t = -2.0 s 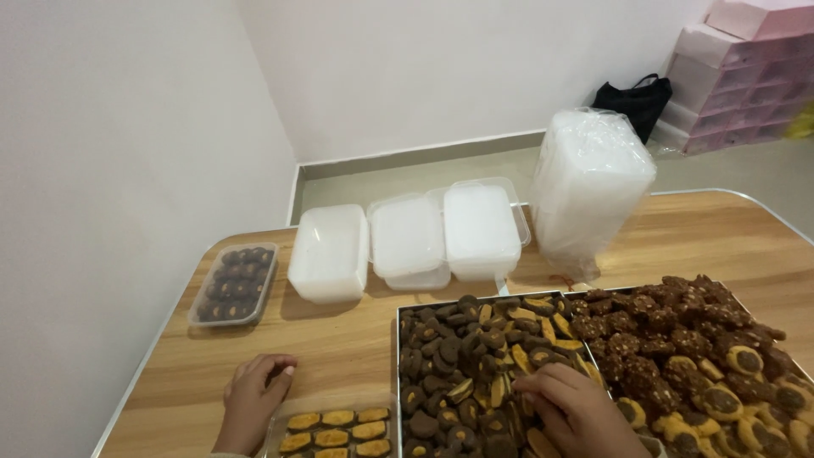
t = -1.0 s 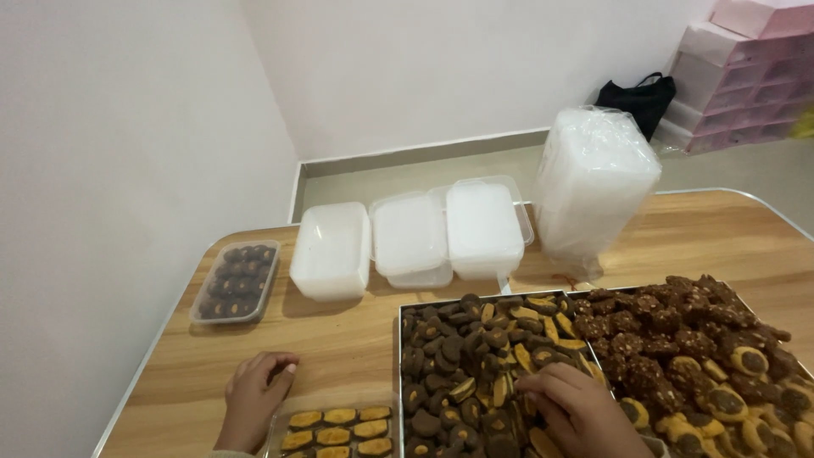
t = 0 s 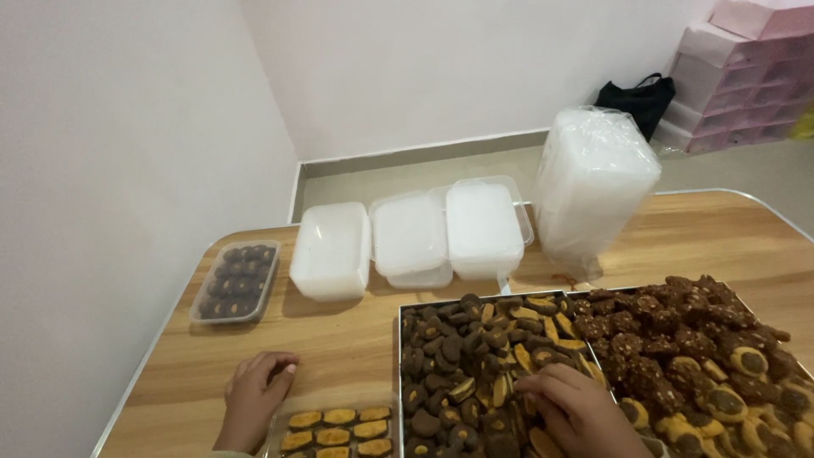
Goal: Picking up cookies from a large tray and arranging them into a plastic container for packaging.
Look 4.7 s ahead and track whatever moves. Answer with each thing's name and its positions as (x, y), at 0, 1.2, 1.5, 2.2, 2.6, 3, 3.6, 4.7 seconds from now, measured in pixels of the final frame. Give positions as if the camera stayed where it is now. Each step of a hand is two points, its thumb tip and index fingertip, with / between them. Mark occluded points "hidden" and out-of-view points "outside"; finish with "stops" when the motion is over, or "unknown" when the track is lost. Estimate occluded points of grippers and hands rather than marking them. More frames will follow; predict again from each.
right hand: (533, 396)/(514, 386) (532, 396)/(512, 385) (530, 396)/(512, 385) (533, 390)/(518, 374) (545, 378)/(534, 362) (530, 399)/(525, 380) (534, 404)/(529, 397) (589, 367)/(577, 356)

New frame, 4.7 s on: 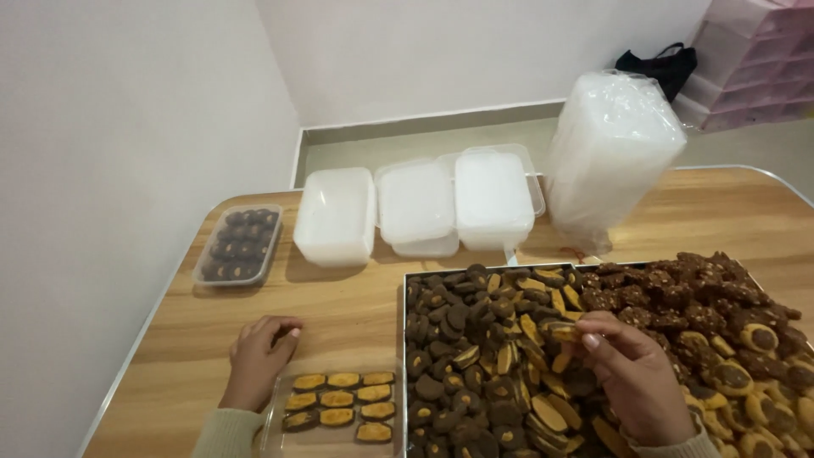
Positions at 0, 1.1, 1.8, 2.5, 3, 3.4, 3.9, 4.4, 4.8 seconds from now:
oval yellow-topped chocolate cookie: (561, 331) (552, 334) (379, 431) (336, 439) stops
left hand: (295, 331)/(303, 327) (296, 331)/(301, 325) (301, 328)/(307, 323) (297, 330)/(304, 327) (297, 330)/(304, 327) (295, 331)/(302, 328) (301, 352)/(303, 344) (382, 439)/(379, 432) (394, 428)/(386, 413)
right hand: (589, 337)/(578, 327) (554, 353)/(553, 339) (384, 434)/(385, 439) (339, 439)/(345, 438) (333, 437)/(340, 432) (427, 390)/(426, 374) (560, 353)/(555, 342) (564, 348)/(555, 341) (564, 351)/(557, 352)

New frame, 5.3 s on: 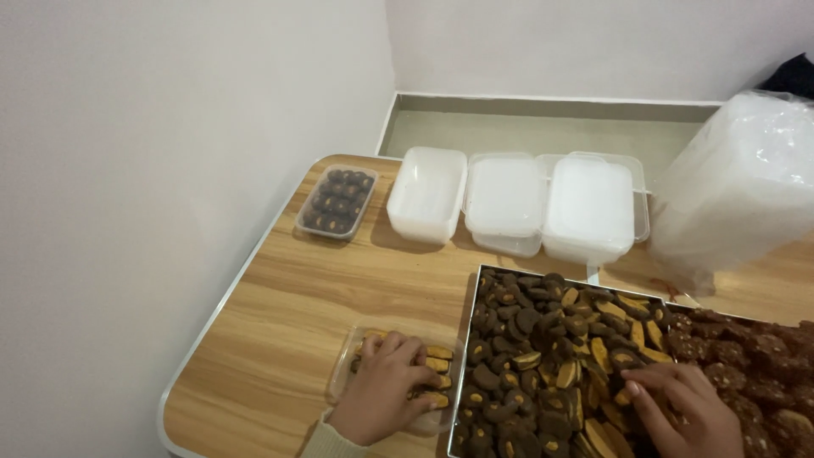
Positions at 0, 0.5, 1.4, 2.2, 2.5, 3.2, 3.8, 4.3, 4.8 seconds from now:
left hand: (439, 405)/(438, 387) (432, 404)/(429, 388) (439, 398)/(436, 372) (443, 389)/(440, 358) (443, 385)/(437, 361) (531, 380)/(514, 367) (525, 375)/(523, 366) (526, 367)/(532, 356) (518, 345)/(519, 347)
right hand: (631, 385)/(622, 379) (633, 388)/(624, 380) (631, 387)/(623, 381) (631, 389)/(622, 379) (630, 390)/(621, 382) (616, 389)/(605, 378) (612, 389)/(602, 380) stops

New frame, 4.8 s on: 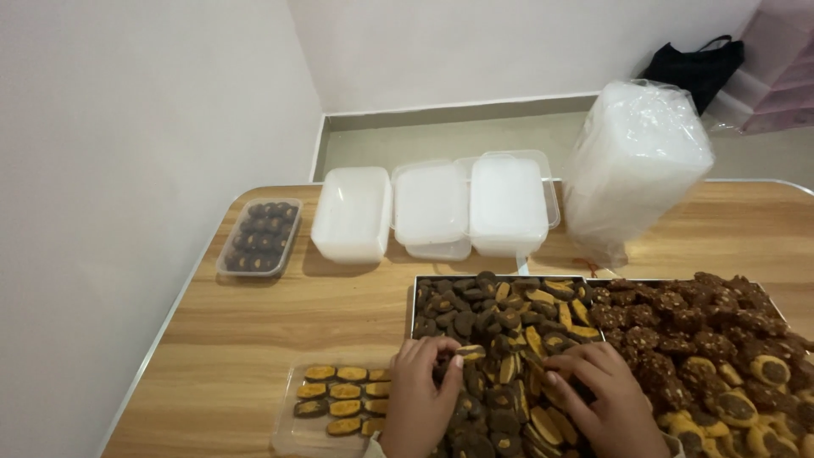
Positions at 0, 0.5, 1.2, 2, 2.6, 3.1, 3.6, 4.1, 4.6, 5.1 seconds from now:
oval yellow-topped chocolate cookie: (469, 352) (502, 389) (522, 394) (515, 397) (507, 402) (514, 405) (513, 404) (508, 399) stops
left hand: (459, 351)/(462, 353) (486, 374)/(492, 376) (504, 386)/(503, 385) (513, 400)/(508, 385) (516, 401)/(511, 393) (516, 405)/(515, 399) (519, 413)/(512, 410) (518, 404)/(505, 397) (510, 398)/(507, 391) (510, 401)/(509, 390)
right hand: (550, 375)/(541, 364) (533, 405)/(529, 366) (527, 404)/(518, 375) (560, 378)/(556, 351) (539, 382)/(537, 348) (541, 374)/(537, 347) (527, 376)/(527, 346) (538, 366)/(543, 341) (542, 365)/(536, 348) (551, 362)/(543, 340)

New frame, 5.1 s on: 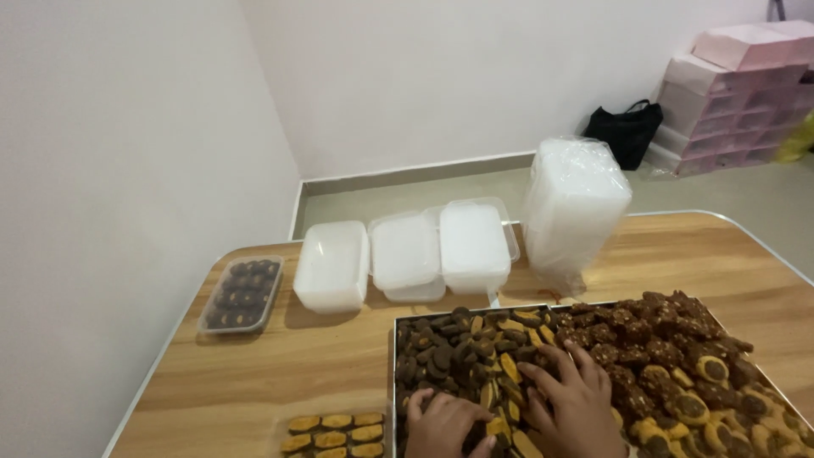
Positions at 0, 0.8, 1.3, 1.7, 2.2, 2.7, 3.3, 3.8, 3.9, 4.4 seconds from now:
oval yellow-topped chocolate cookie: (496, 426) (500, 431) (497, 429) (490, 425) (482, 426) (498, 423) (348, 435) outside outside outside
left hand: (494, 430)/(492, 420) (497, 433)/(496, 424) (493, 436)/(494, 422) (486, 434)/(488, 421) (489, 424)/(487, 391) (496, 426)/(498, 413) (356, 434)/(361, 411) outside outside outside
right hand: (530, 390)/(520, 370) (519, 392)/(523, 368) (515, 384)/(523, 367) (501, 385)/(510, 365) (507, 393)/(503, 377) (511, 406)/(504, 400) (525, 400)/(515, 389) (523, 404)/(513, 391) stops

